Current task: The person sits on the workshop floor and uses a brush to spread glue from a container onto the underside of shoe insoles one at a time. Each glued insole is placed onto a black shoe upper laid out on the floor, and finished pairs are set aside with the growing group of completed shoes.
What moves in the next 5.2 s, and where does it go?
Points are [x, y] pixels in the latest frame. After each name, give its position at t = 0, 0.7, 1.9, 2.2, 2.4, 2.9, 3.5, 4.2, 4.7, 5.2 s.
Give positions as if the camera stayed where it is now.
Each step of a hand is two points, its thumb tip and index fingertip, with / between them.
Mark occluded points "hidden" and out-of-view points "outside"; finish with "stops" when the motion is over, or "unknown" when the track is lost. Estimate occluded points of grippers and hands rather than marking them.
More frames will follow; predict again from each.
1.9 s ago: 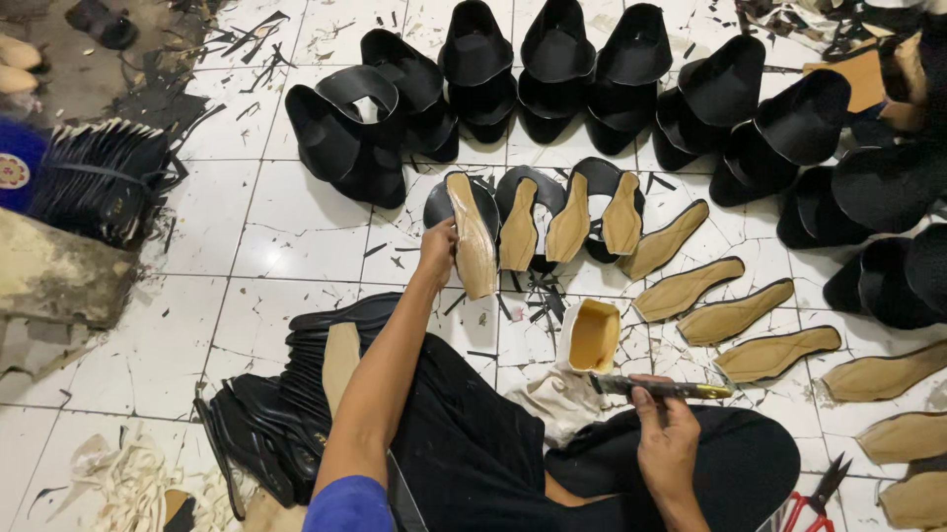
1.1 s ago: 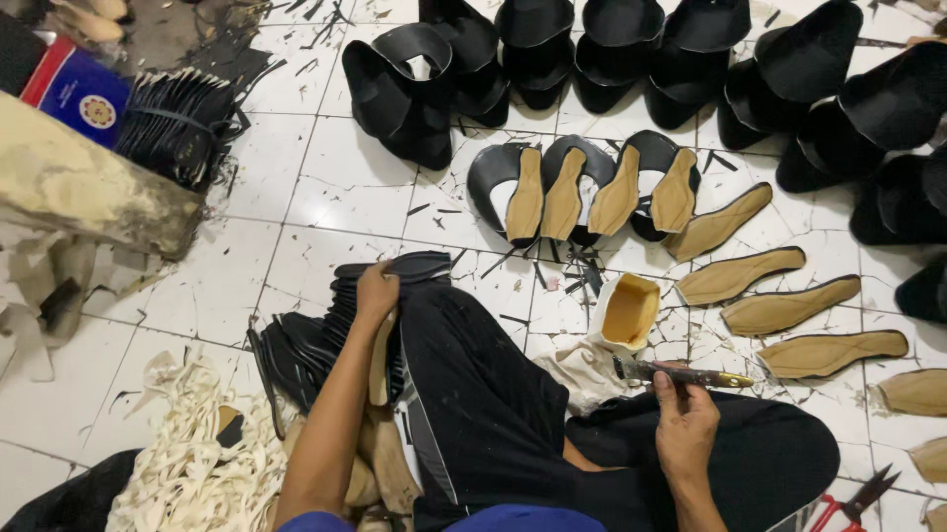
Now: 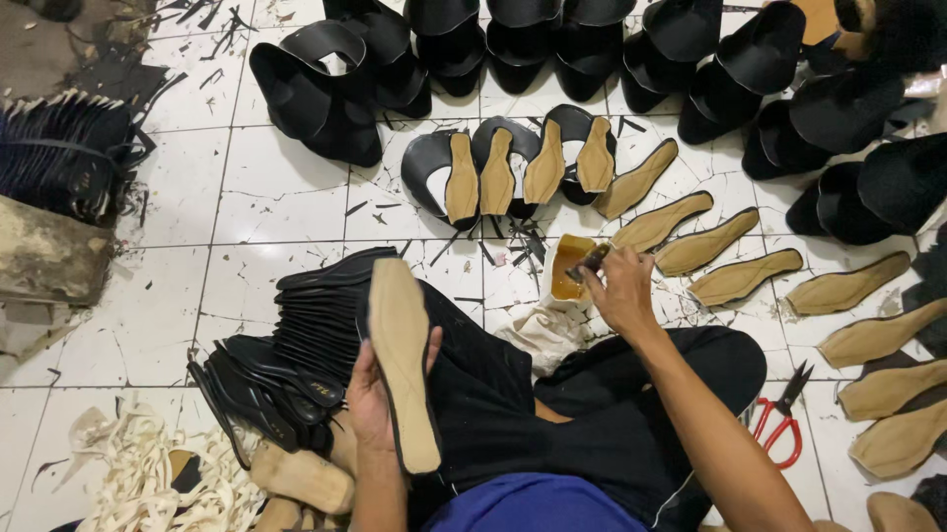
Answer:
glue brush: [595, 262] [642, 259] [575, 369] [607, 264] [586, 268] [610, 262] [577, 292] [578, 300] [557, 353] [638, 296]
tan insole with black edge: [402, 362] [555, 339] [503, 275] [497, 278] [445, 270] [492, 331] [523, 324] [519, 312] [484, 282] [416, 187]
left hand: [363, 343]/[391, 313] [532, 317]/[559, 282] [475, 262]/[499, 240] [466, 263]/[502, 249] [402, 299]/[440, 252] [463, 322]/[487, 274] [483, 297]/[532, 270] [494, 301]/[524, 259] [457, 273]/[480, 241] [397, 181]/[407, 163]
right hand: [581, 274]/[585, 269] [617, 267]/[613, 257] [560, 365]/[553, 354] [598, 269]/[599, 261] [573, 279]/[574, 271] [596, 273]/[596, 268] [556, 310]/[552, 303] [556, 309]/[552, 298] [541, 355]/[537, 344] [611, 299]/[608, 290]

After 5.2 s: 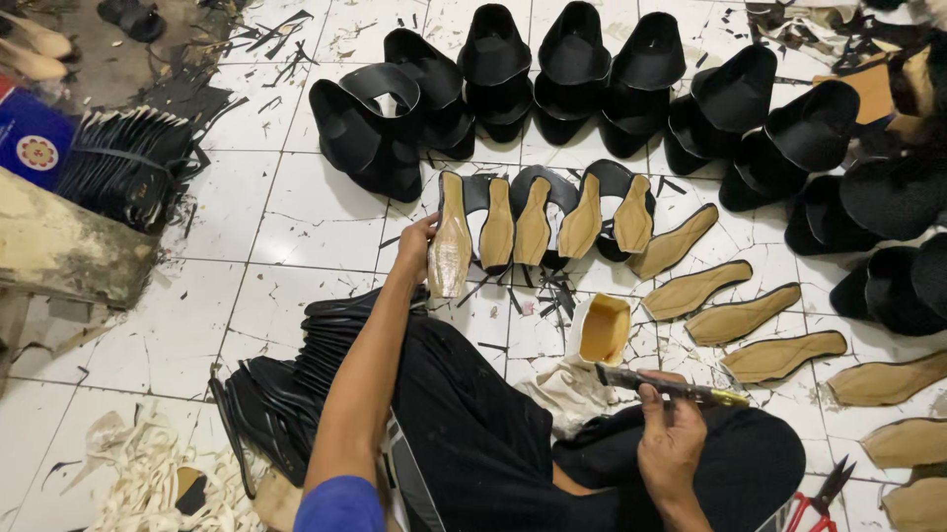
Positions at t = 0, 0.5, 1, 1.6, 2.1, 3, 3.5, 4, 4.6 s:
glue brush: [673, 389] [677, 373] [695, 366] [708, 378] [699, 370] [691, 364] stops
tan insole with black edge: [450, 236] [452, 216] stops
small bunch of black insoles: [263, 420] [263, 420] [263, 420] [263, 420] [263, 420] [248, 415] [253, 402] [237, 400] [302, 374]
large stack of black insoles: [329, 349] [329, 349] [329, 349] [356, 362] [353, 382] [347, 388] stops
left hand: [433, 230]/[444, 212] [448, 196]/[447, 188] [333, 299]/[333, 281] [381, 305]/[379, 283] [389, 367]/[394, 357] [252, 416]/[217, 418] [270, 395]/[269, 403] [260, 389]/[217, 402] [317, 368]/[282, 374]
right hand: [644, 387]/[641, 377] [652, 374]/[652, 367] [678, 367]/[681, 357] [692, 372]/[691, 365] [682, 367]/[680, 364] [679, 359]/[677, 354] stops

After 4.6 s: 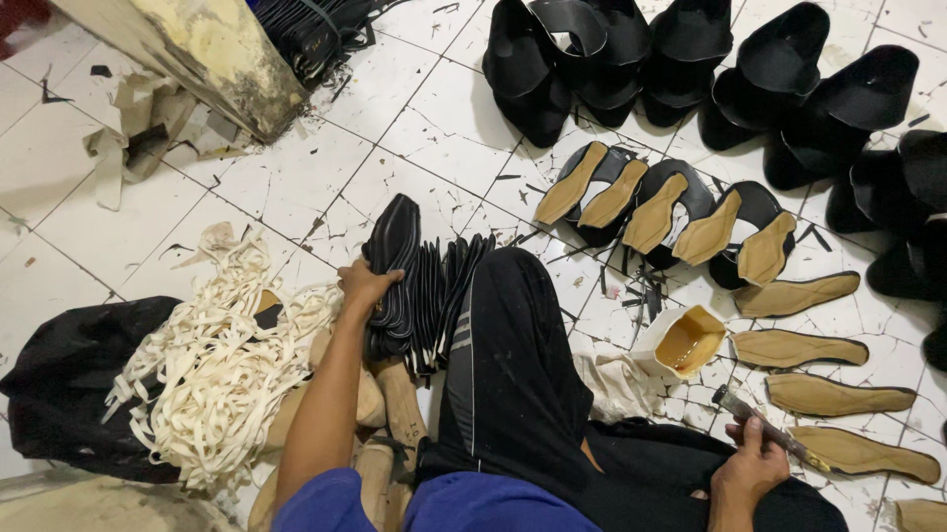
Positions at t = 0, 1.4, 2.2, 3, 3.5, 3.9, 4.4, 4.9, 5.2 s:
glue brush: [769, 430] [768, 430] [694, 358] [842, 403] [808, 382] [700, 427] [669, 454] [689, 463] [671, 434]
tan insole with black edge: hidden [391, 281] [488, 300] [639, 383] [663, 398] [664, 356] [638, 331] [620, 314] [634, 304]
small bunch of black insoles: [391, 270] [408, 311] [432, 329] stops
left hand: [401, 273]/[369, 265] [394, 312]/[369, 292] [428, 316]/[460, 290] [616, 376]/[649, 329] [642, 386]/[684, 347] [632, 339]/[677, 303] [623, 319]/[643, 276] [610, 300]/[628, 261] [607, 299]/[636, 289]
right hand: [756, 418]/[753, 414] [753, 418]/[753, 414] [684, 362]/[693, 351] [797, 397]/[803, 383] [768, 373]/[764, 358] [671, 424]/[676, 410] [647, 445]/[652, 420] [651, 439]/[652, 423] [654, 439]/[659, 424]

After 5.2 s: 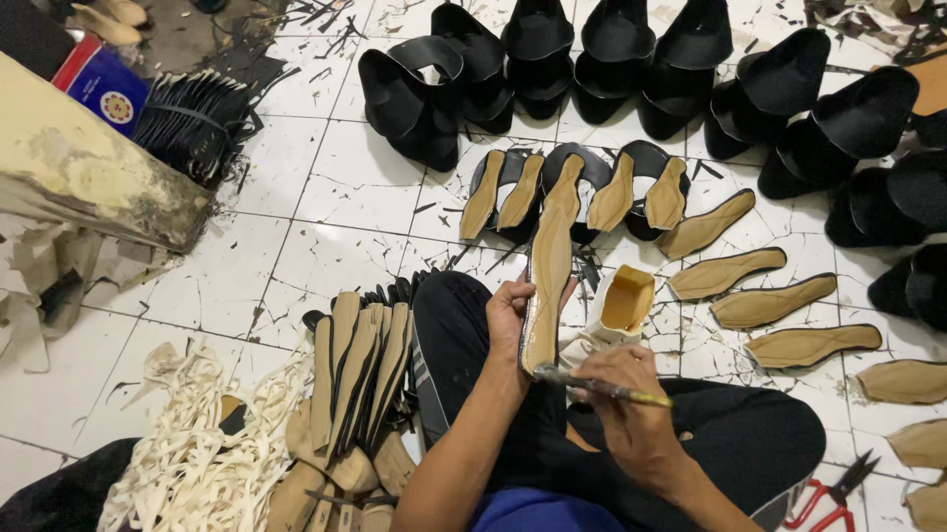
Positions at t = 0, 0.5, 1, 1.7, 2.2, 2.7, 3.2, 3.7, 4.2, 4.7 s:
glue brush: [599, 386] [688, 300] [649, 297] [664, 319] [708, 257] [600, 346] [606, 342] [600, 366] [654, 286] [605, 383]
tan insole with black edge: [549, 281] [506, 259] [477, 309] [522, 326] [563, 360] [562, 328] [555, 321] [551, 322] [558, 339] [535, 301]
left hand: [523, 286]/[548, 267] [459, 299]/[503, 263] [425, 322]/[474, 291] [478, 317]/[525, 286] [529, 353]/[579, 313] [519, 300]/[575, 284] [524, 312]/[564, 276] [520, 318]/[558, 279] [526, 332]/[573, 289] [501, 299]/[533, 259]
right hand: [589, 395]/[584, 381] [666, 302]/[666, 296] [639, 303]/[643, 295] [652, 334]/[658, 326] [676, 262]/[670, 251] [577, 360]/[572, 346] [581, 342]/[580, 331] [576, 371]/[574, 360] [631, 281]/[631, 275] [591, 371]/[587, 360]

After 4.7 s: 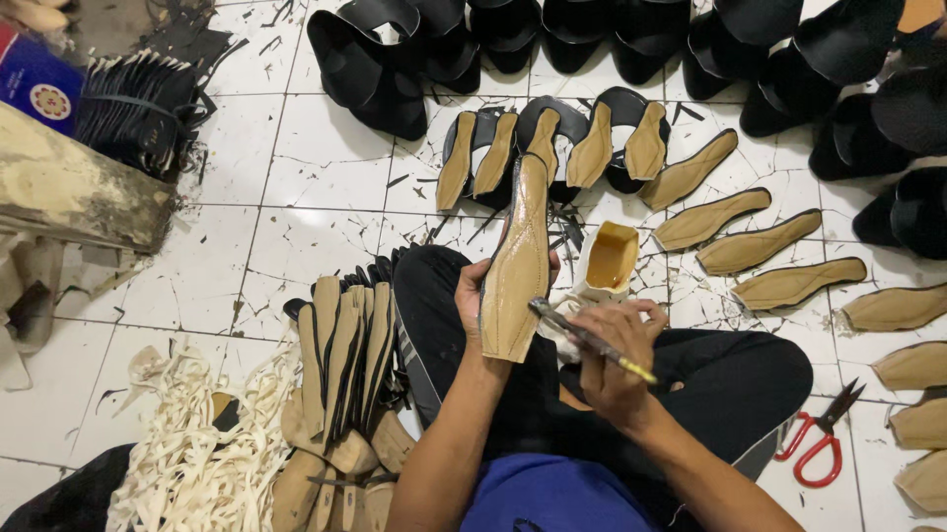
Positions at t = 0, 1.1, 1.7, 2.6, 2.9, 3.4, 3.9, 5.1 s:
glue brush: [592, 340] [657, 243] [569, 339] [690, 273] [701, 263] [689, 269] [701, 295] [649, 260]
tan insole with black edge: [516, 263] [535, 305] [511, 271] [392, 173] [410, 182] [406, 197] stops
tan insole with black edge: hidden hidden hidden hidden hidden hidden [308, 320] [406, 287]
left hand: [480, 264]/[510, 220] [497, 302]/[560, 274] [480, 271]/[528, 240] [379, 164]/[382, 149] [394, 172]/[404, 163] [344, 220]/[347, 199] [319, 334]/[305, 322] [440, 305]/[420, 310]
right hand: [578, 329]/[573, 319] [640, 231]/[636, 229] [562, 338]/[554, 318] [662, 275]/[666, 266] [674, 264]/[677, 253] [663, 270]/[666, 261] [673, 296]/[673, 292] [634, 267]/[637, 257]

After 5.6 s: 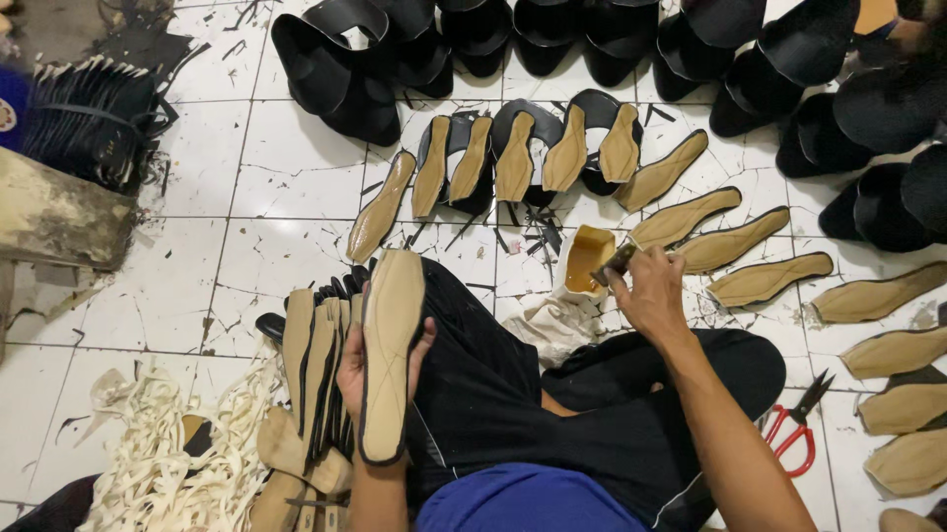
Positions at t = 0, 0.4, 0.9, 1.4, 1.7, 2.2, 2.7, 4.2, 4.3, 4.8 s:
glue brush: [618, 262] [665, 266] [605, 301] [553, 415] [561, 429] [571, 384] [607, 263] [663, 231] [636, 253] [569, 334]
tan insole with black edge: [389, 352] [510, 356] [540, 341] [508, 310] [501, 315] [506, 298] [449, 266] [539, 326] [538, 319] [529, 291]
left hand: [353, 327]/[370, 287] [486, 331]/[504, 278] [504, 306]/[545, 270] [483, 291]/[493, 245] [477, 287]/[489, 249] [475, 274]/[503, 247] [395, 302]/[435, 251] [509, 324]/[547, 285] [506, 318]/[545, 277] [476, 276]/[531, 245]
right hand: [608, 275]/[615, 272] [634, 281]/[631, 270] [578, 315]/[572, 301] [540, 407]/[530, 386] [544, 420]/[529, 407] [556, 372]/[549, 363] [596, 268]/[601, 260] [625, 240]/[621, 226] [608, 264]/[603, 250] [546, 349]/[539, 335]

